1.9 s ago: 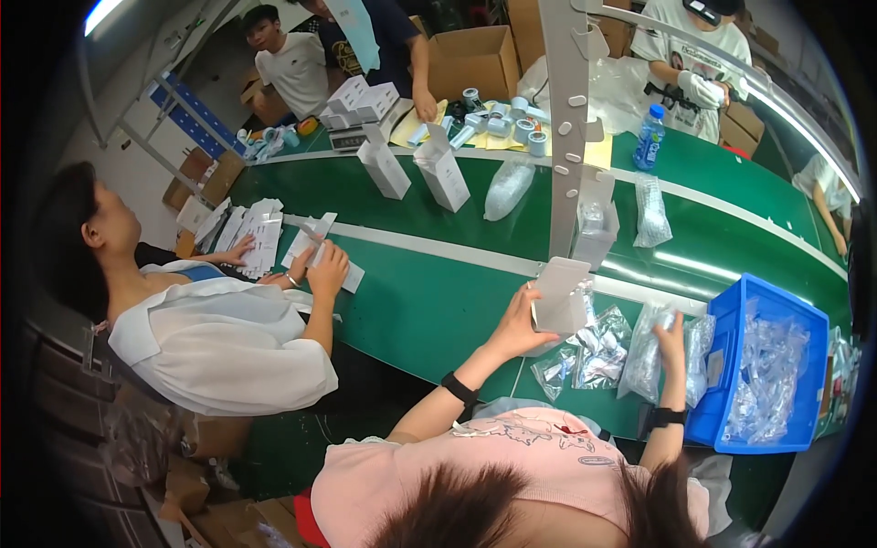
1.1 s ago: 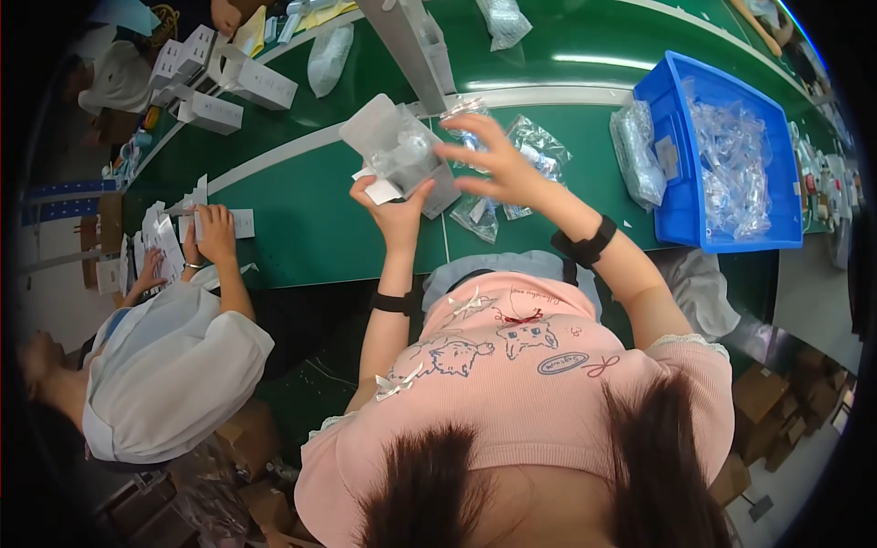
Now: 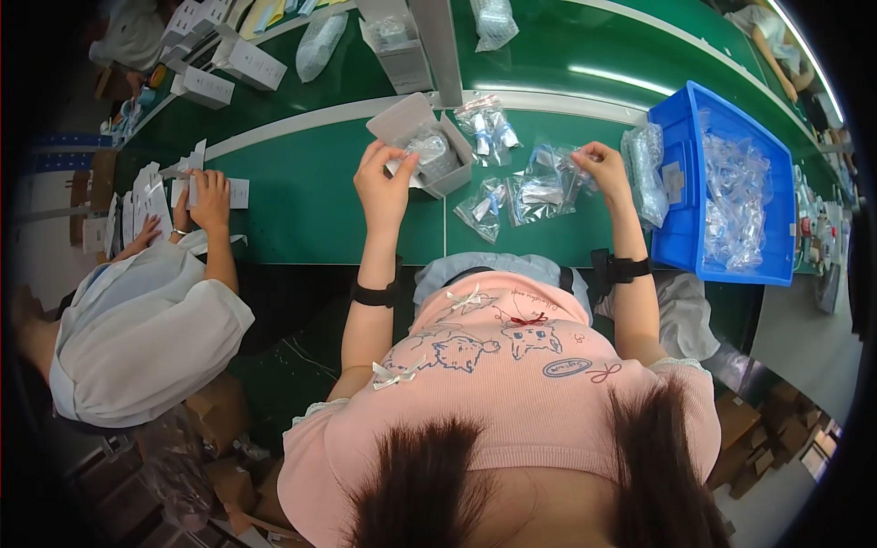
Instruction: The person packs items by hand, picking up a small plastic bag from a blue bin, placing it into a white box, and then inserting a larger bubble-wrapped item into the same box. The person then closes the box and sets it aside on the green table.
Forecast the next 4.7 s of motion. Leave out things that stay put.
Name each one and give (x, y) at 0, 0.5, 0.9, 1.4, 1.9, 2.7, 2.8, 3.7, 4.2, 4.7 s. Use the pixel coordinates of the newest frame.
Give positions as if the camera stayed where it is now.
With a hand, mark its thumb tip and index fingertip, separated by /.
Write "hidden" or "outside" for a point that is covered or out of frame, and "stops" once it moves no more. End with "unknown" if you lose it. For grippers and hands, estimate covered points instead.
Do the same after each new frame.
white cardboard box: (425, 148) (425, 149) (421, 151) (410, 159) (393, 148) outside outside (378, 17) stops
small plastic bag of parts: (545, 171) (541, 160) (542, 131) (396, 175) (393, 157) hidden hidden hidden hidden hidden
small plastic bag of parts: (573, 166) (594, 161) stops
white cardboard box: (219, 193) (219, 193) (219, 193) (219, 193) (219, 193) (219, 193) (219, 193) (371, 213) (403, 215) (430, 187)
bubble-wrapped item: hidden hidden hidden outside outside outside outside outside (646, 29) (584, 9)
left hand: (415, 156)/(402, 156) (413, 155)/(401, 157) (409, 154)/(398, 156) (416, 153)/(403, 156) (414, 151)/(402, 154) (428, 222)/(386, 183) (429, 225)/(387, 183) (377, 192)/(351, 147) (409, 176)/(369, 151) (441, 176)/(394, 123)
right hand: (574, 156)/(575, 152) (553, 172)/(555, 156) (535, 133)/(560, 90) (463, 173)/(448, 152) (461, 176)/(455, 129) (542, 33)/(567, 19) (535, 27)/(561, 12) (567, 141)/(570, 119) (644, 41)/(659, 39) (586, 40)/(599, 20)

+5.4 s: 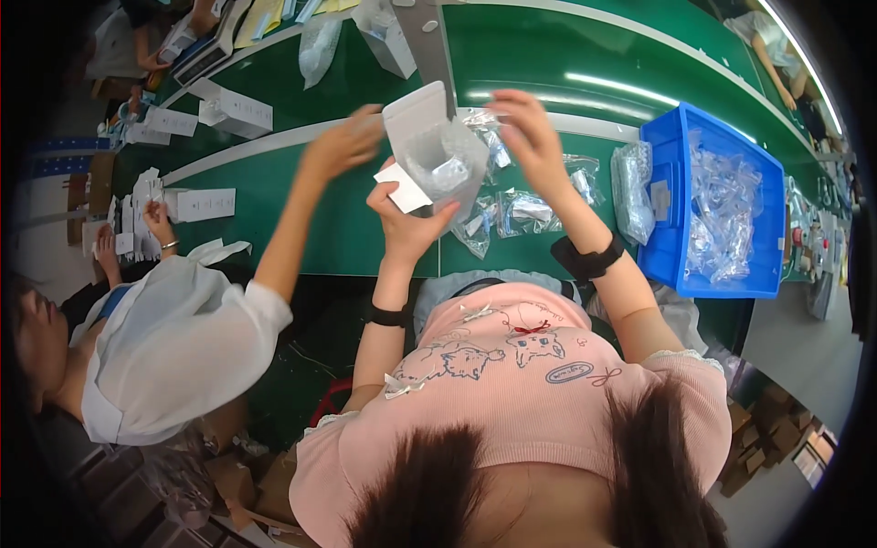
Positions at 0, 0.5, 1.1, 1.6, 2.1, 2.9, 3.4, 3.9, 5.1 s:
white cardboard box: (436, 162) (423, 199) (421, 178) (482, 110) (512, 41) (443, 49) stops
bubble-wrapped item: (441, 160) (428, 200) hidden hidden hidden hidden hidden hidden hidden
small plastic bag of parts: (486, 138) (480, 140) (440, 182) (509, 119) hidden hidden hidden hidden hidden
bunch of small plastic bags: hidden hidden hidden hidden (718, 220) (711, 201) (714, 192) (741, 191) (376, 173)
left hand: (460, 203)/(402, 185) (449, 231)/(397, 218) (426, 195)/(410, 189) (483, 101)/(467, 102) (536, 27)/(522, 15) (725, 170)/(698, 146) (737, 182)/(712, 168) (764, 189)/(749, 177) (385, 162)/(366, 149)
right hand: (494, 131)/(494, 105) (491, 136)/(494, 115) (466, 186)/(466, 173) (657, 171)/(665, 146) (734, 234)/(747, 224) (731, 203)/(733, 224) (728, 191)/(720, 190) (755, 193)/(743, 180) (395, 155)/(382, 149)

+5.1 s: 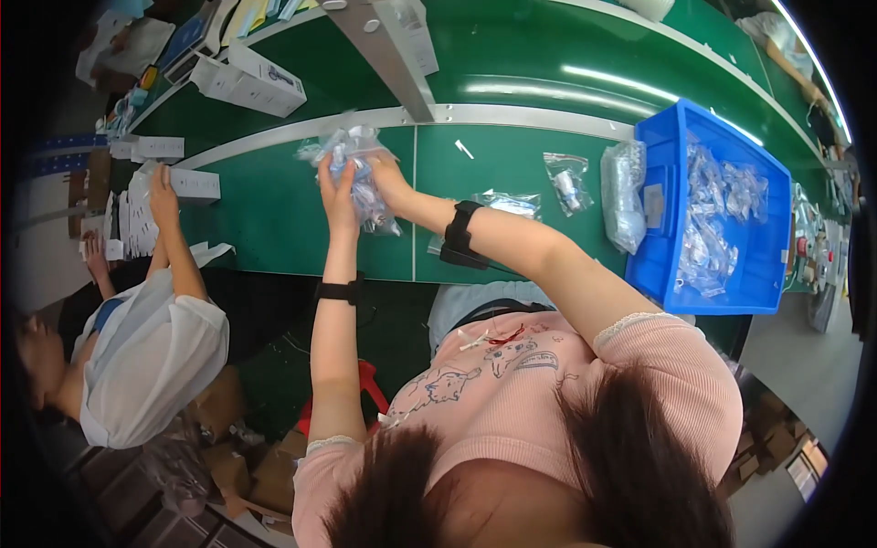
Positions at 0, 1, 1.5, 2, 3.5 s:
bunch of small plastic bags: (704, 205) (704, 205) (704, 205) (686, 180) (445, 168)
left hand: (354, 164)/(337, 150) (377, 200)/(349, 154) (579, 277)/(597, 222) (629, 244)/(632, 192) (438, 201)/(434, 179)
right hand: (367, 155)/(355, 148) (614, 193)/(611, 158) (668, 171)/(700, 154) (651, 171)/(675, 145) (462, 199)/(443, 147)

